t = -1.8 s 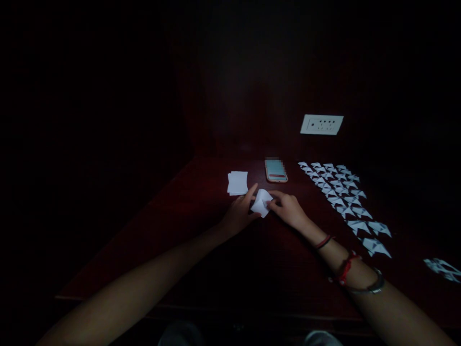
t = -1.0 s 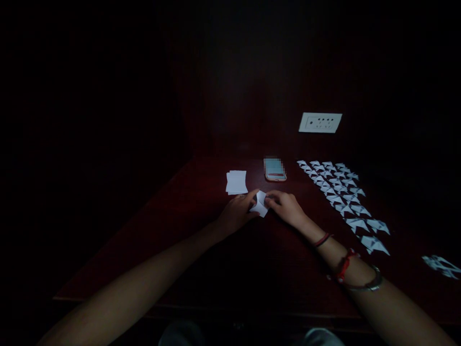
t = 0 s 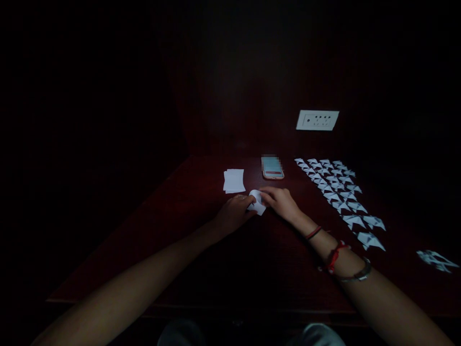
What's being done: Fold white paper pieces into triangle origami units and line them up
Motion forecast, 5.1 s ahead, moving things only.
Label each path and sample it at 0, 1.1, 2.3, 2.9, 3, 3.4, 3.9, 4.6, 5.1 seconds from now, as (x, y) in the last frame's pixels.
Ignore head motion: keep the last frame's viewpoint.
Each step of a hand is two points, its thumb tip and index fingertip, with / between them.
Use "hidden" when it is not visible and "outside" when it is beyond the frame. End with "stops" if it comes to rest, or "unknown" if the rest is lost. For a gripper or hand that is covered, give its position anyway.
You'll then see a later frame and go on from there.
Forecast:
white origami paper piece: (257, 202) (255, 206) (254, 199) (255, 192) (255, 195) (254, 197) (254, 198) (256, 200) (257, 202)
left hand: (256, 213)/(257, 206) (252, 196)/(250, 199) (250, 200)/(253, 198) (253, 198)/(254, 194) (254, 199)/(255, 195) (251, 198)/(254, 196) (251, 198)/(254, 196) (251, 199)/(254, 196) (255, 202)/(254, 195)
right hand: (263, 194)/(257, 191) (263, 204)/(259, 205) (262, 201)/(257, 198) (262, 198)/(258, 197) (261, 198)/(257, 196) (261, 199)/(256, 197) (261, 199)/(256, 197) (260, 198)/(258, 199) (263, 195)/(261, 199)

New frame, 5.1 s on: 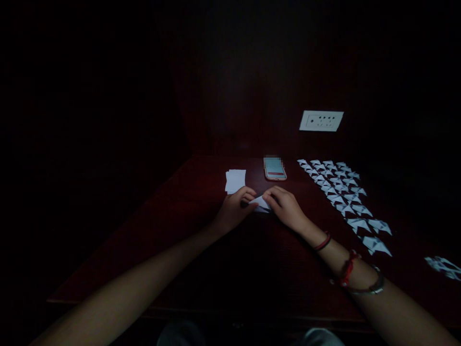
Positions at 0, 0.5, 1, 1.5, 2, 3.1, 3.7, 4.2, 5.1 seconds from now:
white origami paper piece: (260, 204) (260, 206) (260, 217) (260, 221) (259, 220) (260, 217) (262, 216) (258, 216) (258, 215)
left hand: (257, 204)/(257, 196) (256, 207)/(254, 191) (255, 213)/(258, 211) (252, 228)/(262, 222) (250, 227)/(261, 221) (248, 221)/(260, 219) (253, 224)/(262, 218) (252, 226)/(259, 217) (253, 231)/(259, 218)
right hand: (266, 196)/(263, 201) (267, 203)/(264, 197) (265, 213)/(258, 214) (270, 223)/(262, 226) (271, 221)/(263, 225) (269, 214)/(261, 212) (267, 213)/(263, 211) (268, 217)/(262, 222) (271, 219)/(262, 224)

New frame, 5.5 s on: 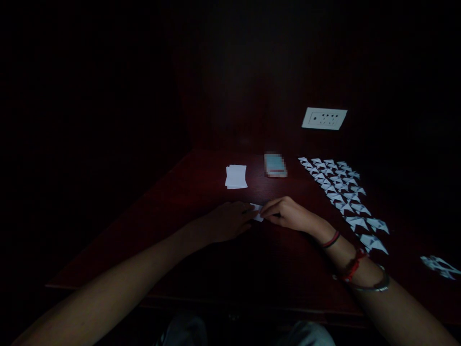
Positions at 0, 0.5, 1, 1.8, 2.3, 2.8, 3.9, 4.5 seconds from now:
left hand: (252, 226)/(261, 214) (243, 229)/(259, 216) (244, 226)/(260, 216) (240, 226)/(259, 216) (240, 224)/(258, 215) (249, 213)/(259, 208) stops

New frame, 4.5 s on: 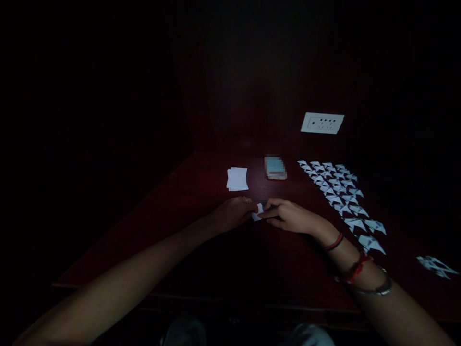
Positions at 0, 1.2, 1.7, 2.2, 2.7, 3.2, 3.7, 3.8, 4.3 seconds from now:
left hand: (253, 214)/(260, 215) (249, 223)/(260, 222) (247, 220)/(260, 220) (241, 217)/(249, 222) (247, 217)/(260, 216) (247, 219)/(261, 221) (249, 219)/(264, 216) (248, 220)/(263, 217) (251, 218)/(269, 213)
right hand: (270, 222)/(259, 219) (270, 222)/(260, 216) (270, 220)/(261, 217) (270, 220)/(259, 216) (272, 215)/(262, 213) (275, 218)/(265, 215) (273, 213)/(268, 215) (272, 210)/(269, 214) (270, 205)/(271, 209)

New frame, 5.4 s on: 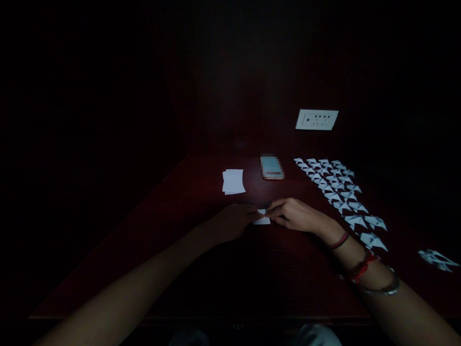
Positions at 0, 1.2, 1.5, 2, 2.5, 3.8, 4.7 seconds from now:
right hand: (276, 218)/(265, 222) (280, 213)/(273, 217) (275, 210)/(264, 208) (273, 211)/(267, 212) (268, 209)/(265, 206) stops

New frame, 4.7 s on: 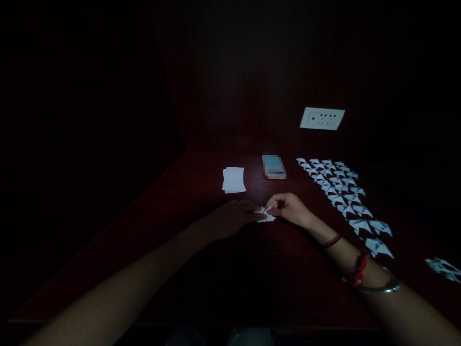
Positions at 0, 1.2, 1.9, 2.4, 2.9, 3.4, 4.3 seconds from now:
left hand: (244, 220)/(267, 218) (250, 225)/(267, 217) (250, 224)/(266, 216) (251, 222)/(266, 215) (251, 222)/(266, 215) (252, 220)/(265, 215) (254, 224)/(267, 217)
right hand: (267, 212)/(266, 210) (273, 216)/(267, 217) (275, 218)/(267, 221) (275, 218)/(267, 221) (277, 218)/(265, 218) (280, 218)/(271, 219) (275, 216)/(271, 218)

